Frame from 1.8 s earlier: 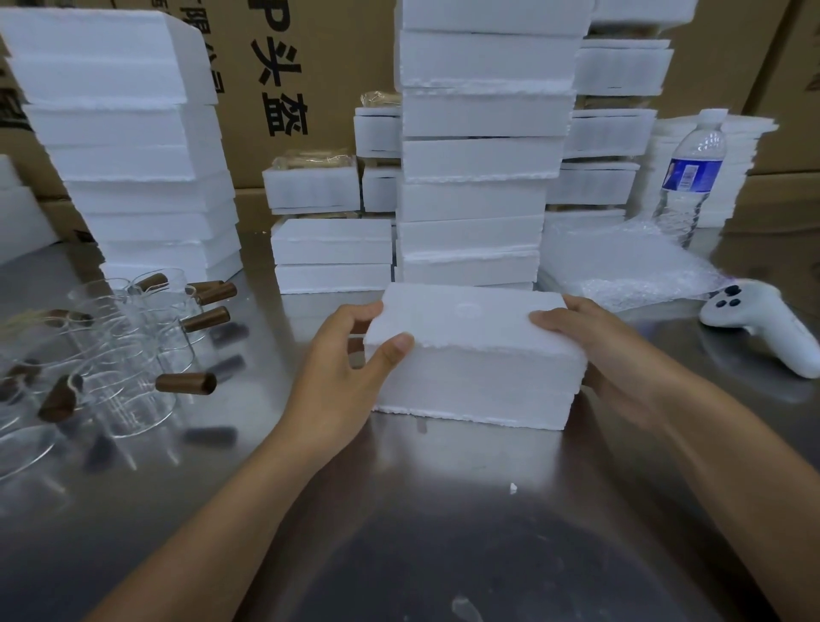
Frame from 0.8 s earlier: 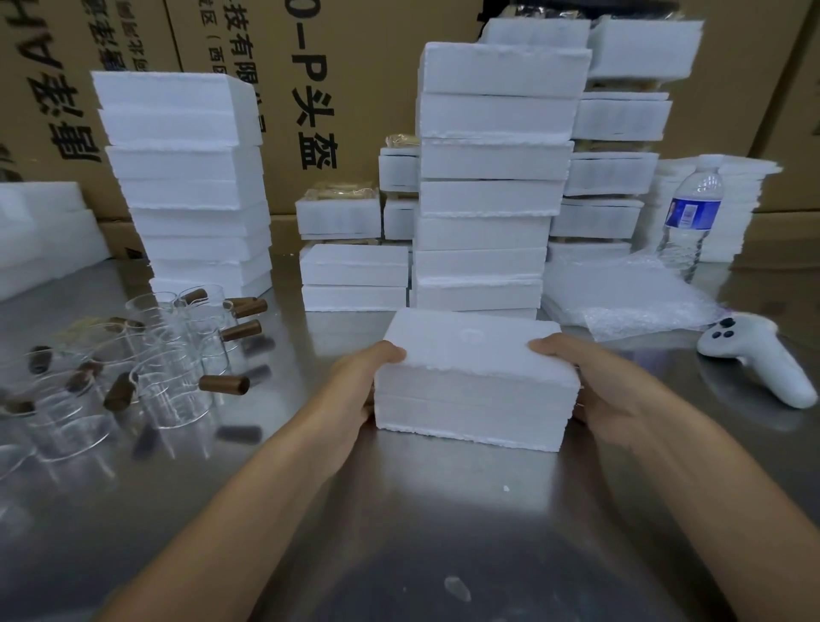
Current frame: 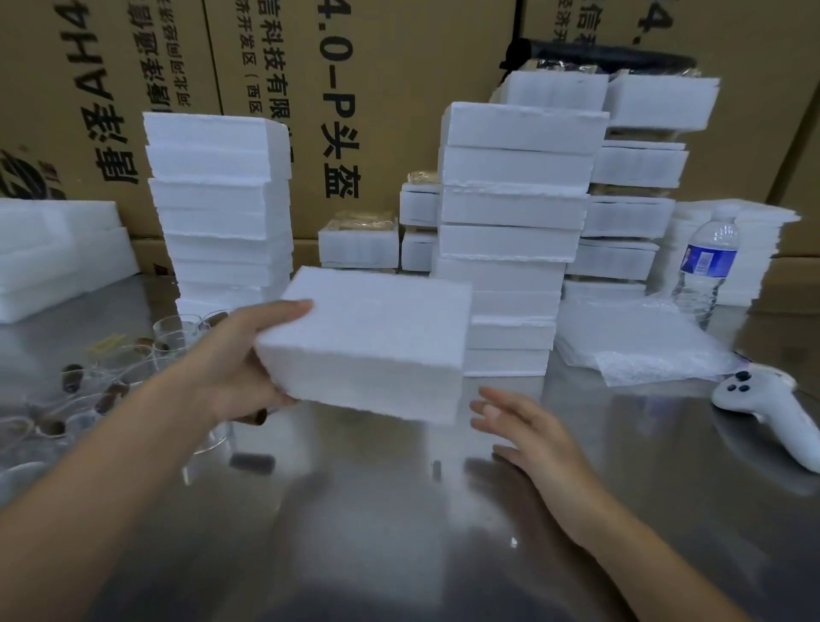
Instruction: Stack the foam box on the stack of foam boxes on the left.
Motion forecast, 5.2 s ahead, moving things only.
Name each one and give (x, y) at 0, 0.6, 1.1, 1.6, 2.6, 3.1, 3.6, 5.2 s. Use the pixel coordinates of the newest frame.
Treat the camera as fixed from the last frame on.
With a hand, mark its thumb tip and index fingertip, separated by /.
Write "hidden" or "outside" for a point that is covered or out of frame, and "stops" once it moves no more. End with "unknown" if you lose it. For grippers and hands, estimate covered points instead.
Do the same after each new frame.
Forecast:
closed white foam box: (368, 342) (344, 239) (366, 244) (378, 256) stops
left hand: (313, 313)/(318, 307) (303, 225)/(301, 236) (340, 223)/(336, 235) (351, 233)/(343, 250) (357, 234)/(326, 249) unknown
right hand: (471, 417)/(472, 395) (453, 432)/(443, 410) (446, 417)/(455, 443) (464, 395)/(457, 427) (460, 403)/(454, 433) unknown

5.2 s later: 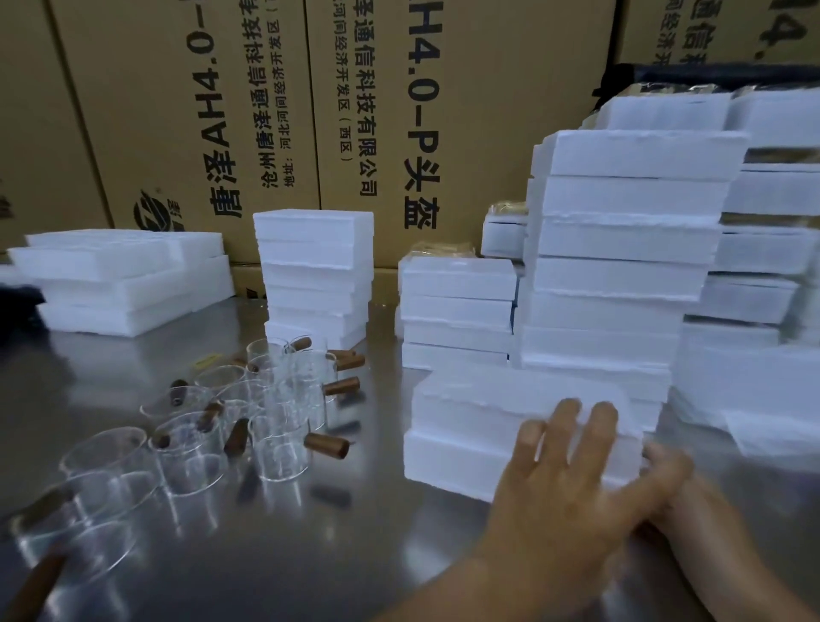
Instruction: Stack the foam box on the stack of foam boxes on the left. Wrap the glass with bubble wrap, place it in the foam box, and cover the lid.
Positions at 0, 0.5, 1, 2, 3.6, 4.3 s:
white foam box lid: hidden hidden hidden hidden (455, 446) (459, 472)
white foam box base: hidden hidden hidden hidden (663, 477) (674, 496)

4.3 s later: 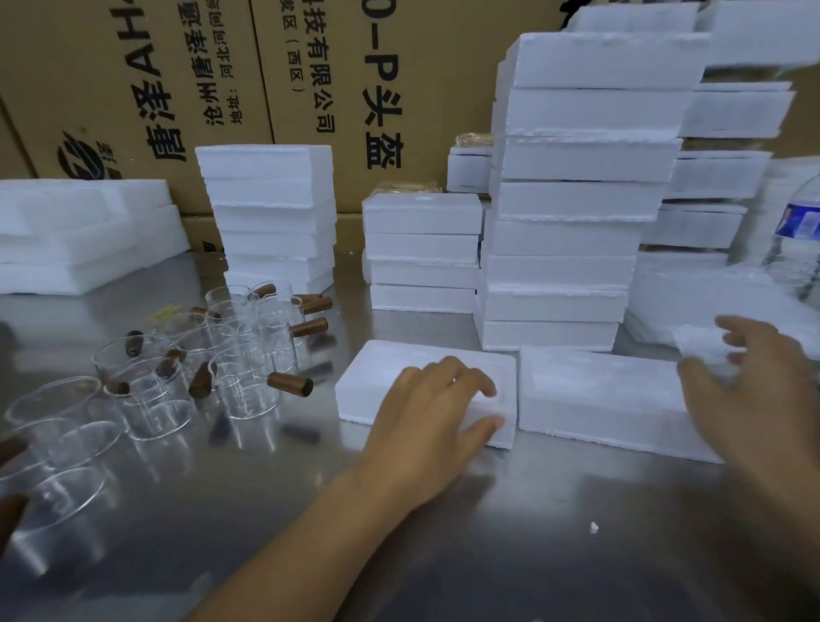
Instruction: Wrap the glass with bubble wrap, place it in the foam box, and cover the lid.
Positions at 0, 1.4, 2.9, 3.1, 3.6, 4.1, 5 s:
white foam box lid: (427, 391) (408, 381) stops
glass cup with wooden handle: (245, 381) (408, 268) (455, 343) (455, 340) (376, 308) (381, 296) (562, 279)
clear bubble wrap sheet: (724, 305) (724, 305) (732, 311) (733, 306) (613, 386) (523, 422) (523, 422)
left hand: (504, 409)/(496, 383) (412, 324)/(418, 317) (453, 307)/(484, 314) (449, 304)/(483, 311) (354, 276)/(403, 284) (357, 268)/(399, 271) (570, 403)/(531, 332)
right hand: (684, 359)/(711, 320) (454, 282)/(432, 284) (693, 355)/(688, 361) (708, 308)/(708, 317) (463, 396)/(470, 394) (453, 395)/(443, 376) (599, 310)/(587, 307)

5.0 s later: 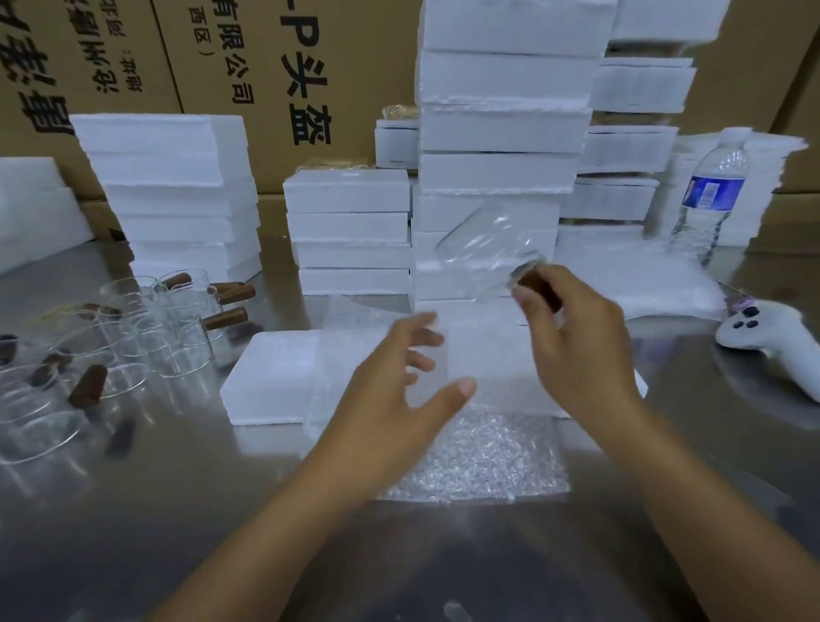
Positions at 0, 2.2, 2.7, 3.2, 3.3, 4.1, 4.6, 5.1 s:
glass cup with wooden handle: (484, 254) hidden (414, 283) (403, 325) (383, 334) (392, 349) (391, 336) (389, 332)
clear bubble wrap sheet: (442, 410) hidden (424, 306) (441, 325) (429, 308) (449, 330) (441, 305) (416, 278)

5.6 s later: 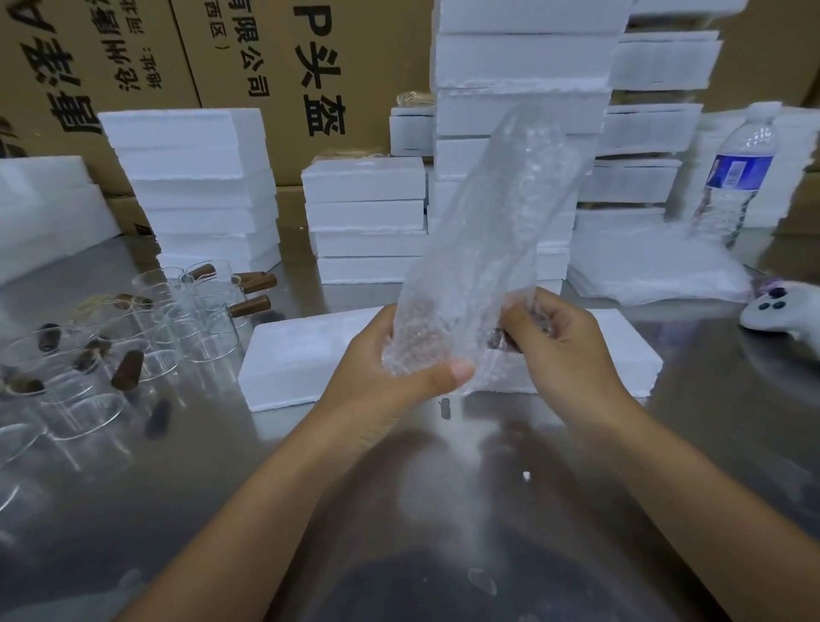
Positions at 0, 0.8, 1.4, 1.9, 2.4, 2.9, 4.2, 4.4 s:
glass cup with wooden handle: (438, 331) (459, 358) (463, 359) (470, 363) (451, 361) (453, 355) (520, 307) (504, 320)
clear bubble wrap sheet: (480, 263) (476, 302) (496, 330) (482, 340) (458, 349) (453, 353) (533, 304) (515, 318)
left hand: (472, 371)/(446, 307) (509, 386)/(487, 323) (503, 388)/(483, 323) (513, 405)/(480, 299) (497, 385)/(466, 336) (505, 384)/(475, 297) (527, 416)/(508, 321) (506, 412)/(501, 335)
right hand: (495, 295)/(484, 315) (491, 307)/(489, 340) (499, 330)/(488, 321) (486, 317)/(493, 311) (476, 299)/(461, 304) (441, 340)/(467, 385) (583, 273)/(571, 269) (558, 289)/(547, 286)

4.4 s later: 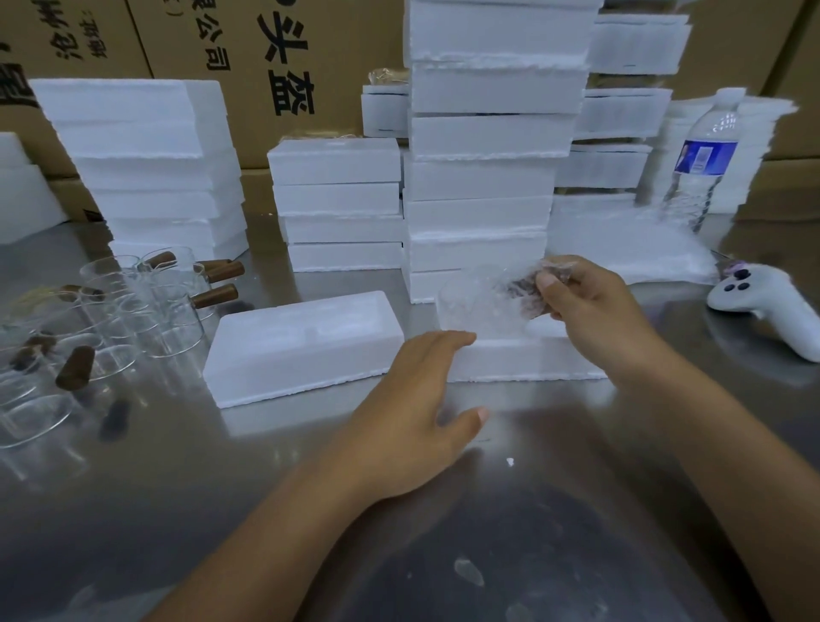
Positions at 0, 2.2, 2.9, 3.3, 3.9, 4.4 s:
white foam box lid: (305, 348) (429, 202) (454, 295) (454, 304) (457, 315) (457, 312)
white foam box base: (532, 344) (532, 344) (532, 344) (532, 344) (532, 344) (452, 373)
glass cup with wooden handle: (484, 305) (409, 318) hidden hidden hidden hidden
clear bubble wrap sheet: (496, 303) (424, 320) hidden hidden hidden hidden
left hand: (488, 399)/(483, 320) (348, 241)/(308, 169) (342, 296)/(350, 268) (340, 304)/(363, 270) (359, 301)/(374, 276) (369, 271)/(375, 299)
right hand: (538, 272)/(527, 270) (566, 227)/(534, 236) (548, 272)/(540, 280) (543, 278)/(522, 271) (537, 288)/(523, 287) (516, 298)/(513, 312)

